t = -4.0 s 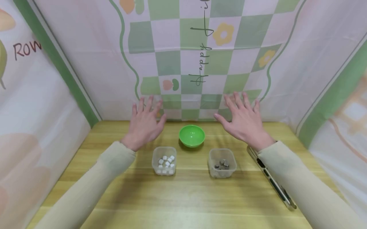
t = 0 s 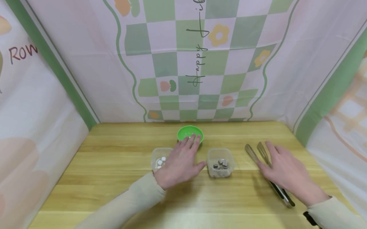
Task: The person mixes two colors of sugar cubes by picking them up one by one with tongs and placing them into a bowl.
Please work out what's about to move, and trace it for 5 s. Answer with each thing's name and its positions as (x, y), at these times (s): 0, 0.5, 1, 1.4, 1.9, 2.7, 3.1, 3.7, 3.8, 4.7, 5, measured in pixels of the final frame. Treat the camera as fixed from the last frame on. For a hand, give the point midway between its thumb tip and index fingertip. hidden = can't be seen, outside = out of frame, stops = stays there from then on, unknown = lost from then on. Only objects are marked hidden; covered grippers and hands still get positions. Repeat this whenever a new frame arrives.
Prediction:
metal tongs with black grips: (271, 177) (269, 173) (269, 173) (269, 173) (272, 169) (276, 152) (281, 147) (286, 150) (286, 149) (287, 148) (284, 149)
left hand: (211, 149) (212, 152) (213, 156) stops
right hand: (269, 152) (277, 173) (279, 177) (279, 180) (284, 178) (291, 154) (298, 142) (300, 142) (299, 139) (295, 137) (295, 138)

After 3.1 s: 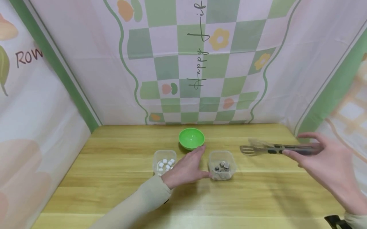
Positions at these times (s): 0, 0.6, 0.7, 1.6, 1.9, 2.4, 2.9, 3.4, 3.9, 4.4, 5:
metal tongs with black grips: (281, 149) (286, 152) (286, 151) (287, 150) (284, 150) (286, 148) (285, 146) (277, 145) (277, 142) (272, 142) (253, 141)
right hand: (298, 144) (300, 143) (299, 141) (295, 139) (295, 140) (292, 143) (286, 144) (283, 141) (279, 140) (273, 142) (255, 141)

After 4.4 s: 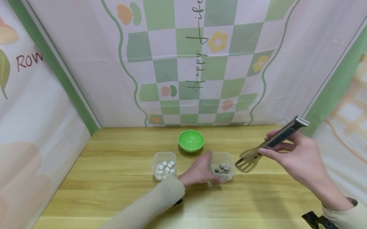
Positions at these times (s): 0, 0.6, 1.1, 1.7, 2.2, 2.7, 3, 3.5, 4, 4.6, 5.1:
metal tongs with black grips: (271, 144) (252, 142) (241, 144) (237, 148) (234, 150) (232, 151) (232, 152) (234, 150) (235, 149) (238, 145) (239, 136)
right hand: (272, 144) (254, 142) (244, 145) (240, 149) (238, 151) (236, 152) (236, 153) (238, 150) (239, 150) (241, 146) (242, 138)

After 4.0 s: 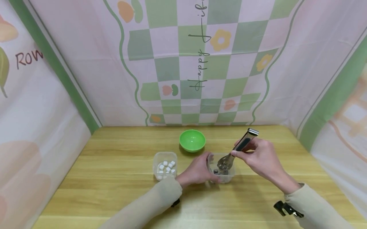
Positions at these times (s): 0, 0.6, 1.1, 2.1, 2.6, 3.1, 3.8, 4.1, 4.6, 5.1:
metal tongs with black grips: (237, 150) (240, 146) (241, 137) (223, 123) (215, 122) (210, 122) (206, 123) (207, 122) (217, 120) (221, 135)
clear plastic tub of dark sugar cubes: (221, 168) (221, 168) (220, 168) (217, 168) (215, 169) (213, 169) stops
dark sugar cube: hidden hidden (221, 155) (205, 141) (200, 139) (197, 139) (194, 144) stops
left hand: (225, 169) (225, 169) (225, 169) (222, 169) (219, 169) (218, 169) stops
right hand: (241, 151) (243, 147) (244, 139) (227, 125) (219, 123) (215, 122) (212, 123) (212, 121) (222, 121) (227, 137)

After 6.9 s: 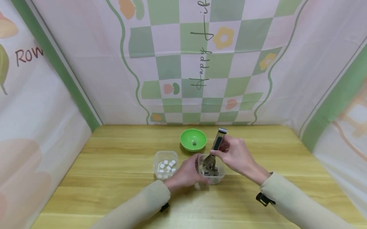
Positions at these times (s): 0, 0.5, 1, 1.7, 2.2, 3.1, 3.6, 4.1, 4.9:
metal tongs with black grips: (215, 149) (219, 145) (225, 130) (212, 120) (206, 121) (206, 123) (220, 126) (224, 138) (219, 150)
dark sugar cube: hidden hidden (209, 149) (198, 138) (194, 138) (191, 147) stops
right hand: (221, 151) (224, 148) (230, 131) (217, 121) (212, 121) (211, 123) (224, 128) (229, 141) (225, 152)

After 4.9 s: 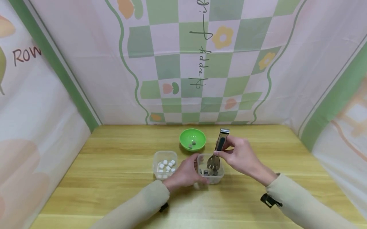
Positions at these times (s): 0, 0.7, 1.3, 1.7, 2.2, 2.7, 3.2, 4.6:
metal tongs with black grips: (218, 149) (216, 149) (218, 149) (222, 136) (213, 124) (206, 124) (211, 124) (211, 151)
dark sugar cube: hidden hidden (211, 166) (209, 155) (201, 141) (196, 141) (191, 141) (191, 141)
right hand: (224, 151) (221, 151) (223, 150) (226, 139) (218, 125) (211, 124) (217, 126) (216, 152)

